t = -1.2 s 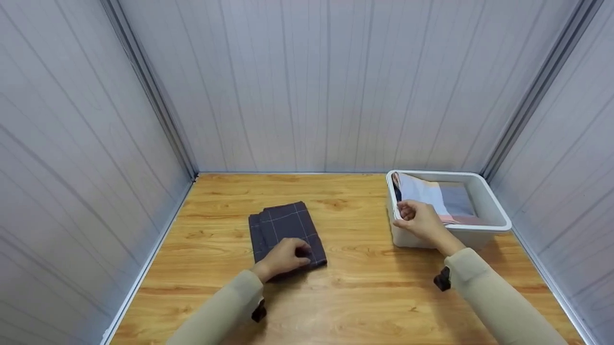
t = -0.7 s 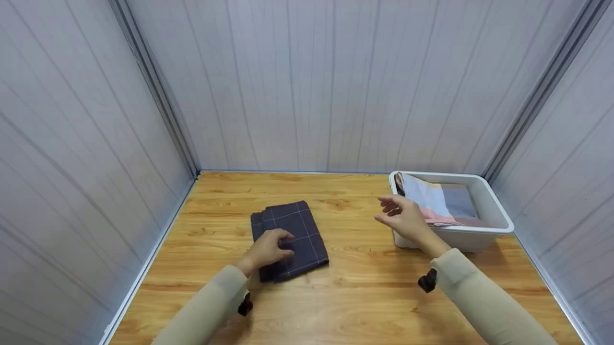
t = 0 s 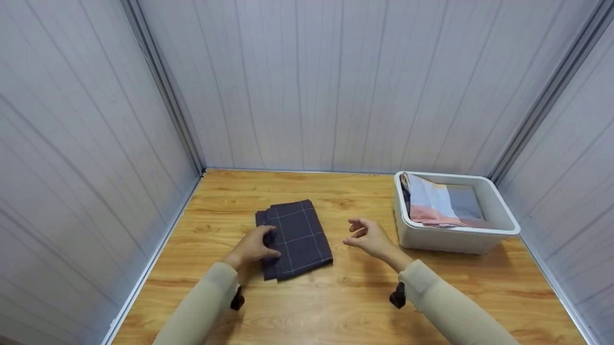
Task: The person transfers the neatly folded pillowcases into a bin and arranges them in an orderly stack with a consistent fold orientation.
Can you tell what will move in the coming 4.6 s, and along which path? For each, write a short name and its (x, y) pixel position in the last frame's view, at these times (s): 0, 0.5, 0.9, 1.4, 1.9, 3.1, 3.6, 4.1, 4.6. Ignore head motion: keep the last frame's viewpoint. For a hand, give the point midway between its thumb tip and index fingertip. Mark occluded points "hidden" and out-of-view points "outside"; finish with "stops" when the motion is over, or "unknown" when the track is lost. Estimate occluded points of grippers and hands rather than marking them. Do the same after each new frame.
dark checked folded pillowcase: (294, 240) (294, 240) (294, 240) (294, 240) (292, 240) (307, 248) (316, 254) (325, 259) (330, 255)
left hand: (275, 240) (276, 245) (275, 245) (276, 246) (276, 246) (288, 220) (298, 218) (296, 226) (295, 229)
right hand: (343, 229) (331, 238) (325, 242) (320, 246) (312, 244) (326, 240) (336, 240) (344, 240) (357, 234)

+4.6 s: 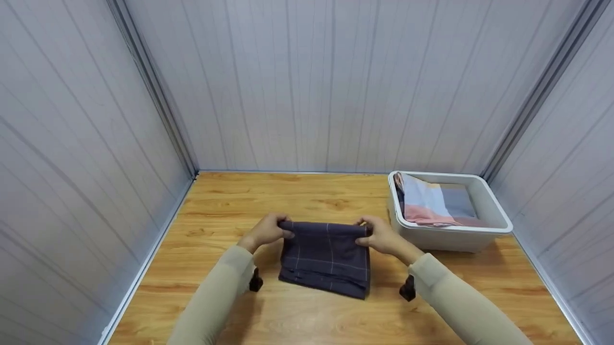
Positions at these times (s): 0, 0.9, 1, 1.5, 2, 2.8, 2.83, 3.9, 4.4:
dark checked folded pillowcase: (325, 257) (327, 251) (327, 251) (327, 254) (327, 253) (326, 254) (326, 254) (331, 228) (337, 219)
left hand: (290, 231) (294, 224) (294, 225) (294, 238) (294, 234) (297, 232) (297, 231) (297, 208) (300, 201)
right hand: (352, 235) (355, 234) (355, 237) (356, 242) (355, 244) (352, 246) (352, 246) (359, 221) (365, 211)

